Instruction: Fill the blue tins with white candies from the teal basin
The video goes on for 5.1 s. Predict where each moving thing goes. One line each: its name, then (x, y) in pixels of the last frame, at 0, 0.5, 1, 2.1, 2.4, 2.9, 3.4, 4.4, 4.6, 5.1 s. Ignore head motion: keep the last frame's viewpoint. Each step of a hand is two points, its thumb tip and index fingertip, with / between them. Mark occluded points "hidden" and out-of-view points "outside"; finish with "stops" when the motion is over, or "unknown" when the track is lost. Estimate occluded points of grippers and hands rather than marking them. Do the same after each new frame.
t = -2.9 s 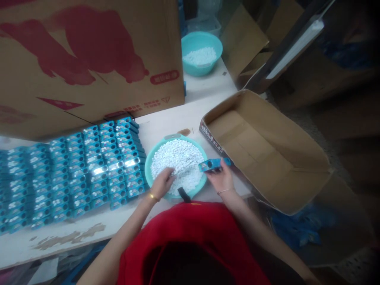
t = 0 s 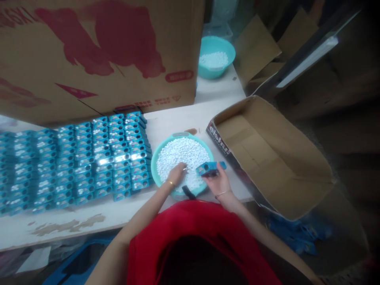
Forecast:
narrow metal scoop: (185, 169) (186, 170) (196, 168) (186, 173) (195, 170) (173, 169) (185, 169) (174, 166) (183, 172) (184, 175)
left hand: (186, 170)/(187, 167) (179, 174)/(181, 170) (183, 173)/(186, 174) (181, 176)/(181, 173) (185, 174)/(186, 175) (170, 172)/(171, 172) (182, 171)/(182, 168) (171, 172)/(170, 171) (182, 175)/(182, 174) (179, 180)/(180, 178)
right hand: (217, 163)/(215, 165) (214, 161)/(209, 162) (211, 162)/(207, 163) (214, 162)/(209, 163) (211, 163)/(207, 164) (218, 163)/(214, 165) (222, 164)/(219, 167) (215, 163)/(208, 165) (219, 164)/(214, 166) (212, 163)/(208, 165)

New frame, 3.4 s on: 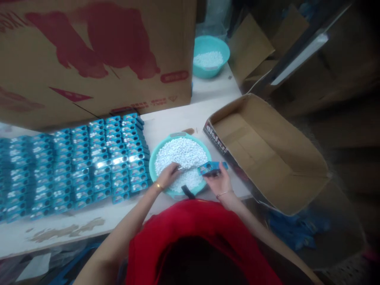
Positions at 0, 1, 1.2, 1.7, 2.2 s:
blue candy tin: (213, 168) (202, 168) stops
narrow metal scoop: (183, 169) (173, 166) (182, 172) (182, 174) (173, 175)
left hand: (181, 171)/(181, 168) (170, 172)/(169, 171) (181, 175)/(181, 174) (178, 180)/(178, 178) (173, 178)/(171, 176)
right hand: (220, 162)/(217, 165) (213, 162)/(206, 164) (217, 163)/(212, 164) (210, 162)/(206, 164) (211, 163)/(207, 165)

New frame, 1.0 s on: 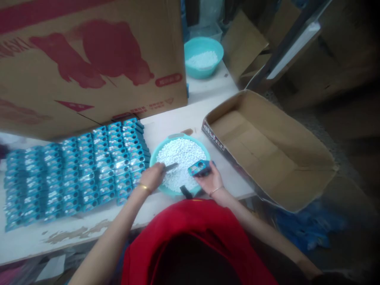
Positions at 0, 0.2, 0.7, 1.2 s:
narrow metal scoop: (170, 167) (181, 172) (178, 174) (172, 175)
left hand: (168, 173)/(167, 172) (180, 175)/(180, 174) (173, 180)/(175, 178) (171, 178)/(170, 177)

